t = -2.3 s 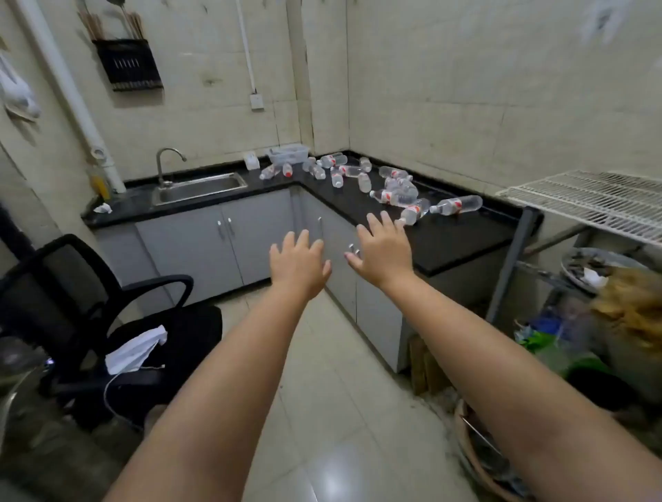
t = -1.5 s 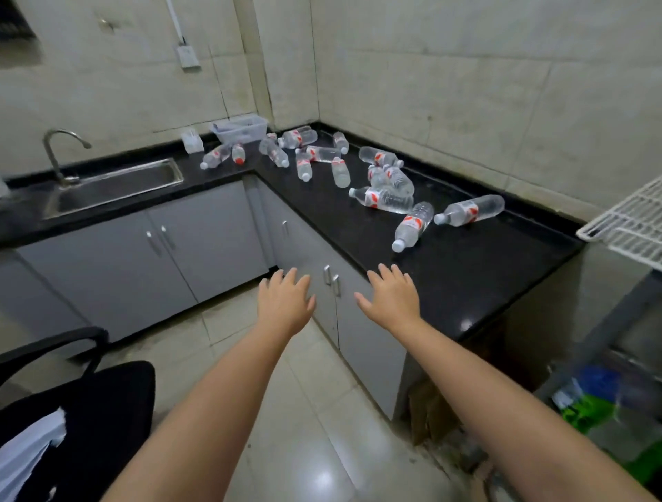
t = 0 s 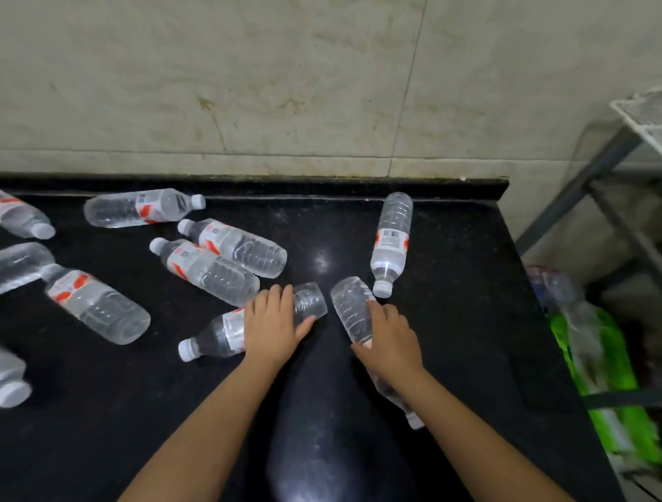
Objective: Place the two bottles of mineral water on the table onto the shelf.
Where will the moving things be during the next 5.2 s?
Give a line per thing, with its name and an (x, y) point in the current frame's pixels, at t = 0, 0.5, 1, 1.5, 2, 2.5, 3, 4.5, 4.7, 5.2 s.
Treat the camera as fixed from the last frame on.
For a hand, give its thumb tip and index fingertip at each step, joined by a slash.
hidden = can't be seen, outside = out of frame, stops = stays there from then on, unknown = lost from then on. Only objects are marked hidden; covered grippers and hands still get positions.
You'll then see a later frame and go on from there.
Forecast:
clear water bottle with white cap: (253, 322) (242, 362) (231, 406) (231, 403) (285, 423) outside outside outside outside outside
clear water bottle with white cap: (374, 347) (392, 399) (377, 408) (381, 411) (416, 457) outside outside outside outside outside
left hand: (312, 319)/(285, 304) (251, 425)/(284, 366) (255, 394)/(240, 344) (250, 390)/(229, 336) (292, 426)/(315, 373) outside outside outside outside outside
right hand: (350, 341)/(367, 298) (378, 418)/(343, 365) (343, 395)/(391, 355) (350, 403)/(392, 352) (394, 452)/(425, 391) unknown

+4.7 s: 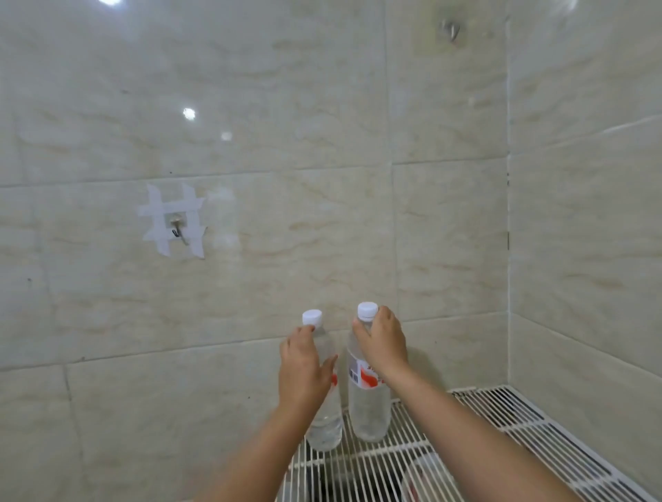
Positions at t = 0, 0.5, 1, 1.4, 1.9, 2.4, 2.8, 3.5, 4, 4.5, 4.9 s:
clear water bottle with white cap: (320, 381) (319, 380) (320, 378) (328, 376) (328, 377) (327, 393) stops
clear water bottle with white cap: (369, 373) (364, 374) (362, 371) (364, 370) (363, 373) (366, 387) stops
left hand: (333, 348)/(310, 320) (331, 318)/(309, 303) (324, 330)/(316, 301) (328, 323)/(321, 301) (330, 331)/(314, 295) (265, 379)/(272, 347) outside unknown
right hand: (356, 315)/(372, 316) (363, 320)/(360, 299) (353, 322)/(357, 301) (352, 316)/(362, 308) (347, 320)/(362, 297) (304, 374)/(313, 337) outside unknown

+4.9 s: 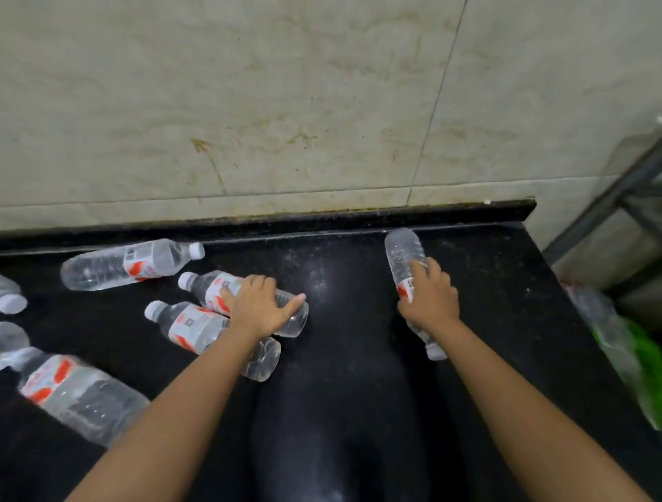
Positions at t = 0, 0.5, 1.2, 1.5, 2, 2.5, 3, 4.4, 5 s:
clear water bottle with white cap: (246, 302) (324, 383) (328, 404) (326, 405) (327, 406) outside hidden outside outside
clear water bottle with white cap: (415, 292) (435, 395) (446, 439) (466, 473) (486, 485) outside hidden outside outside
left hand: (300, 293)/(273, 294) (357, 440)/(342, 424) (361, 379)/(329, 331) (358, 381)/(338, 330) (368, 386)/(358, 333) outside unknown
right hand: (399, 303)/(410, 263) (444, 426)/(426, 352) (435, 397)/(491, 376) (428, 440)/(446, 375) (457, 431)/(471, 389) outside unknown

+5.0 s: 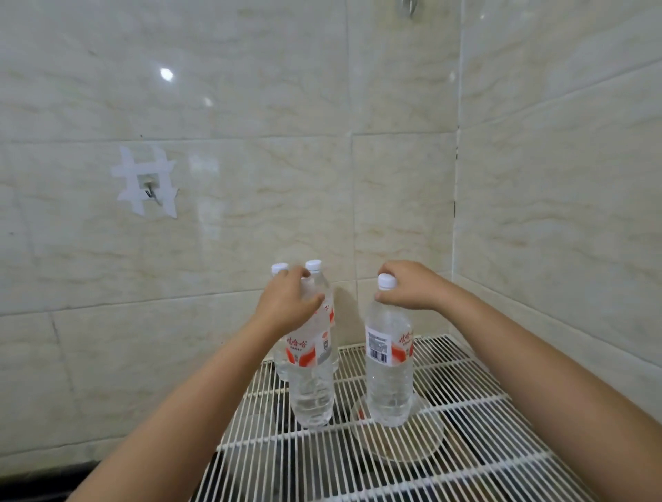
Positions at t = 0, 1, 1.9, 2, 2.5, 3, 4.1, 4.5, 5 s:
clear water bottle with white cap: (308, 352) (352, 314) (350, 306) stops
clear water bottle with white cap: (389, 350) (392, 313) (381, 308) stops
left hand: (319, 291)/(304, 270) (357, 262)/(345, 267) (330, 254)/(333, 245) (309, 276)/(308, 261) outside unknown
right hand: (371, 294)/(378, 279) (377, 264)/(389, 264) (379, 271)/(379, 253) (367, 277)/(367, 258) outside unknown

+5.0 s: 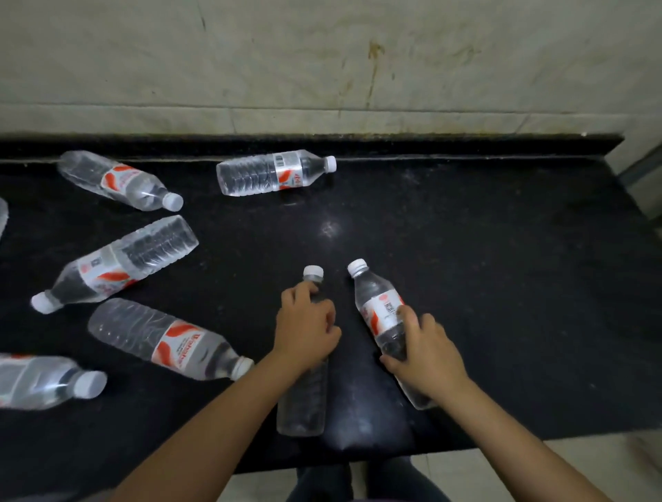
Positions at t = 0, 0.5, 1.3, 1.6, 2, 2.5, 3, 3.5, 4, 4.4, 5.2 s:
clear water bottle with white cap: (306, 352) (305, 356) (634, 325) outside outside outside outside outside outside outside outside
clear water bottle with white cap: (391, 333) (393, 335) outside outside outside outside outside outside outside outside outside
left hand: (333, 324)/(328, 312) (331, 306)/(296, 280) outside outside unknown
right hand: (377, 352)/(398, 307) (358, 302)/(382, 274) outside unknown

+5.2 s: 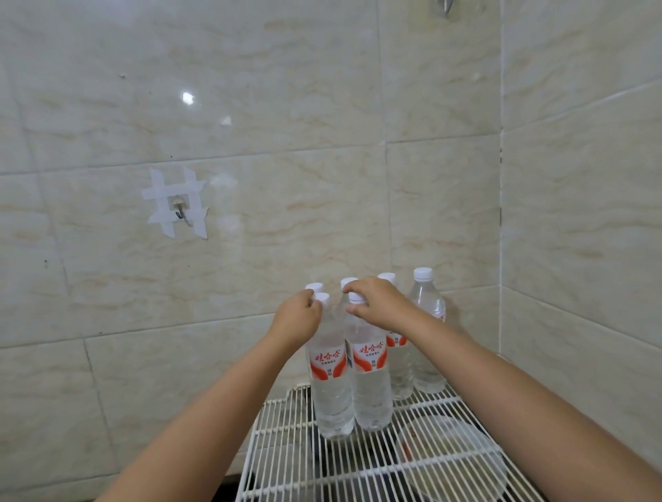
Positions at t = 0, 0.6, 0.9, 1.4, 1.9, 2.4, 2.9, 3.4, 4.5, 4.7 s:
left hand: (314, 299)/(323, 297) (187, 407)/(188, 373) outside unknown
right hand: (344, 302)/(340, 283) (251, 376)/(253, 338) outside unknown

